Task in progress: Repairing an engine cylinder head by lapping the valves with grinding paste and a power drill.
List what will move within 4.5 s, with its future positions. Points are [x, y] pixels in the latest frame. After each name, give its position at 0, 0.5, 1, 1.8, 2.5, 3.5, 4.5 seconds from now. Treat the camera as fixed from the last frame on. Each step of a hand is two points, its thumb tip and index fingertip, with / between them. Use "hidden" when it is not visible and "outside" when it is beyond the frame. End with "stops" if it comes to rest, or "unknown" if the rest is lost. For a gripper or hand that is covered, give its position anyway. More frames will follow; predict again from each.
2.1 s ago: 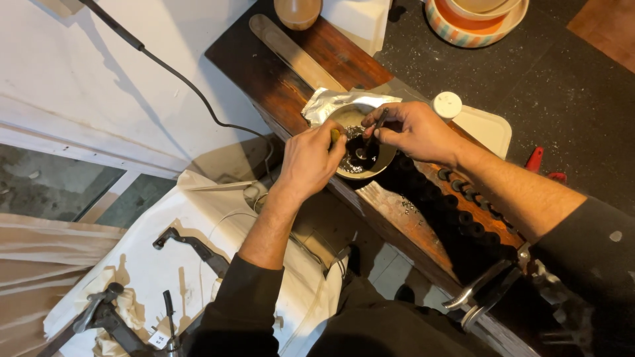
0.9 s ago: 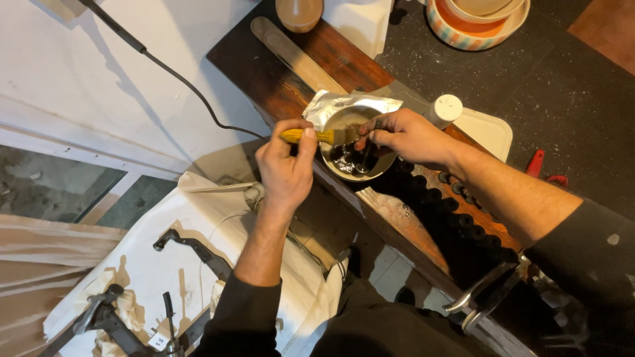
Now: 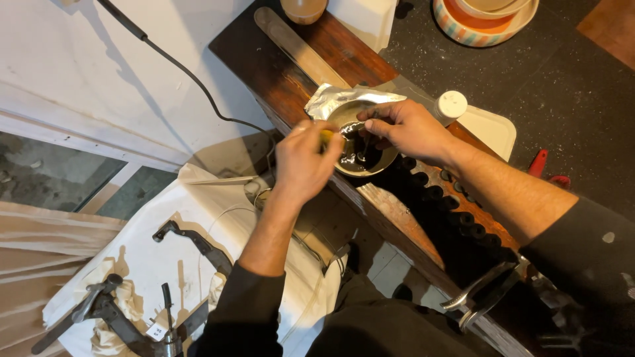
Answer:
left hand: [334, 135]/[333, 133] [316, 136]/[319, 134] [333, 136]/[330, 134] [325, 139]/[329, 138] [328, 141]/[329, 142] [324, 134]/[322, 129] [313, 131]/[313, 130]
right hand: [366, 126]/[359, 126] [361, 122]/[355, 131] [367, 116]/[367, 124] [370, 110]/[374, 123] [371, 114]/[370, 122] [386, 120]/[370, 116] [390, 121]/[370, 119]

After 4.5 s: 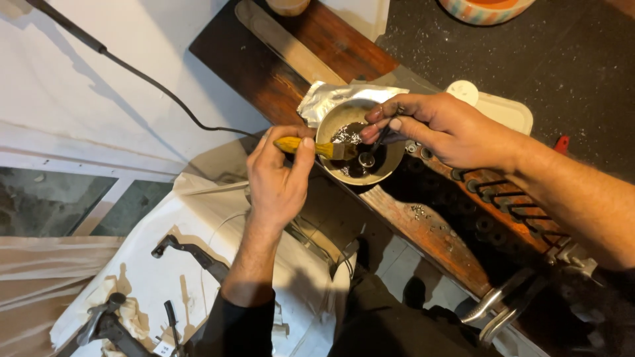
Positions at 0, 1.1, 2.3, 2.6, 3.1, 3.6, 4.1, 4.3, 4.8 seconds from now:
yellow-handled paintbrush: [316, 149] [313, 148] [311, 152] [314, 147] [316, 151] [321, 153] [326, 150] [322, 152] [338, 152]
dark steel engine valve: [380, 138] [384, 132] [384, 129] [398, 134] [450, 144] [445, 143] stops
left hand: [309, 140]/[309, 137] [298, 138]/[299, 142] [299, 144]/[302, 144] [304, 138]/[303, 137] [307, 146]/[305, 143] [313, 143]/[311, 147] [318, 142]/[317, 143] [318, 148]/[314, 142] [348, 155]/[336, 143]
right hand: [398, 122]/[374, 120] [392, 102]/[382, 108] [387, 103]/[393, 105] [399, 118]/[400, 113] [497, 153]/[499, 140] [470, 160]/[468, 145] [473, 159]/[473, 138] [491, 170]/[503, 136] [492, 169]/[504, 155]

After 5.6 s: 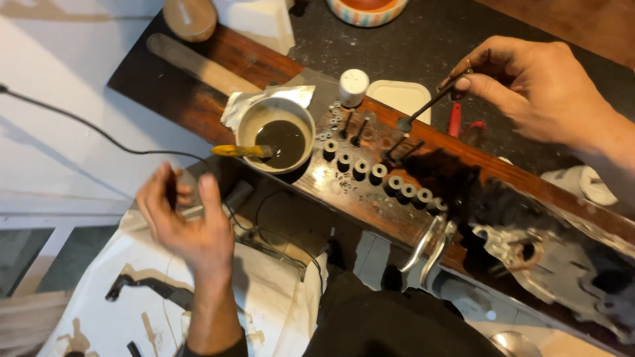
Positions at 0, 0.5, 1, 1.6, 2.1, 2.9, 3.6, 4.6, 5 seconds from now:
dark steel engine valve: [434, 100] outside outside outside outside outside outside outside outside
left hand: [209, 180]/[171, 163] [393, 312]/[391, 297] outside outside outside outside outside outside outside
right hand: [467, 83]/[463, 81] outside outside outside outside outside outside outside outside

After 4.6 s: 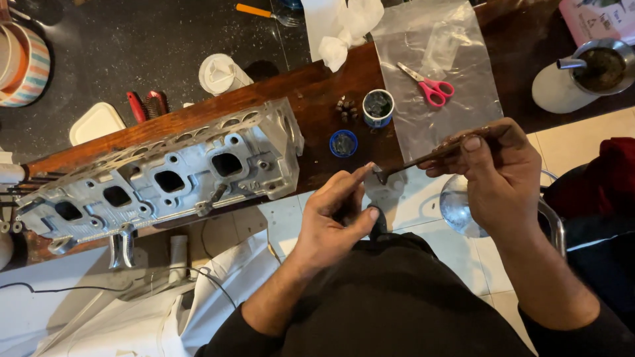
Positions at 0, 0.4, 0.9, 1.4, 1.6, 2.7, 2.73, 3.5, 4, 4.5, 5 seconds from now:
dark steel engine valve: [429, 159] [424, 160] [424, 161] [425, 160] [425, 160] [424, 160] [423, 160] [420, 161] [401, 170] [403, 170] [408, 166]
left hand: [375, 217]/[375, 169] [371, 218]/[374, 174] [371, 216]/[373, 178] [371, 217]/[375, 180] [371, 217]/[374, 181] [369, 220]/[383, 197] [369, 221]/[383, 197] [359, 212]/[381, 189] [386, 191]/[371, 152] [396, 196]/[375, 144] [396, 233]/[381, 181]
right hand: [472, 145]/[476, 139] [469, 141]/[471, 142] [467, 142]/[475, 141] [462, 139]/[466, 145] [459, 137]/[468, 149] [454, 134]/[463, 147] [453, 134]/[462, 146] [449, 133]/[462, 151] [420, 149]/[435, 161] [419, 166]/[418, 152] [423, 157]/[421, 145]

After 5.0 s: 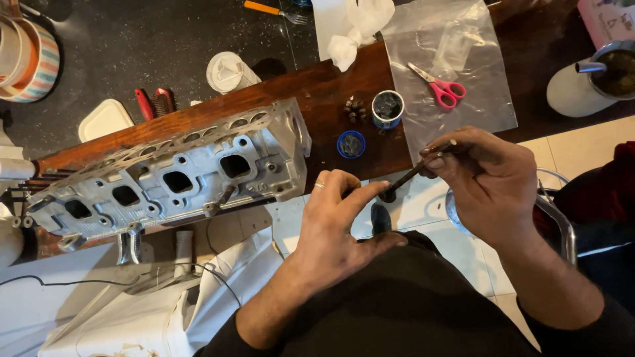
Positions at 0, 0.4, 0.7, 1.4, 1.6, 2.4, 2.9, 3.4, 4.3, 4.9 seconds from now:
dark steel engine valve: [417, 170] [414, 169] [417, 162] [420, 156] [421, 154] [420, 157] [408, 136] [403, 141] [425, 149] [452, 160]
left hand: [403, 238]/[388, 185] [401, 237]/[385, 187] [401, 246]/[384, 190] [397, 266]/[383, 196] [397, 262]/[379, 202] [375, 223]/[366, 201] [317, 270]/[304, 254] [358, 248]/[339, 216] [378, 242]/[379, 216] [372, 144]/[380, 111]
right hand: [432, 161]/[430, 149] [426, 158]/[428, 150] [431, 147]/[437, 145] [437, 132]/[438, 142] [436, 132]/[439, 143] [431, 131]/[439, 141] [430, 116]/[442, 104] [422, 105]/[429, 123] [444, 114]/[452, 131] [471, 131]/[473, 144]

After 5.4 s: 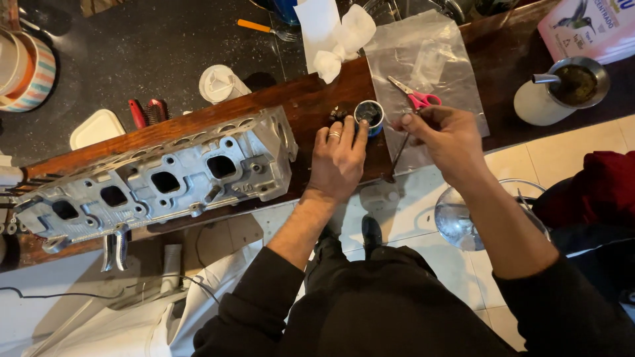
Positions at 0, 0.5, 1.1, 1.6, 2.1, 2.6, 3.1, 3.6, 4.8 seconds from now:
dark steel engine valve: [402, 148] [392, 139] [415, 134] [101, 216] outside outside outside outside [131, 124]
left hand: [361, 137]/[367, 119] [357, 131]/[362, 124] [351, 254]/[350, 228] outside/[111, 356] outside outside outside [62, 353]/[52, 344] [110, 282]/[104, 275]
right hand: [401, 116]/[409, 127] [381, 115]/[394, 122] [425, 105]/[421, 90] unknown

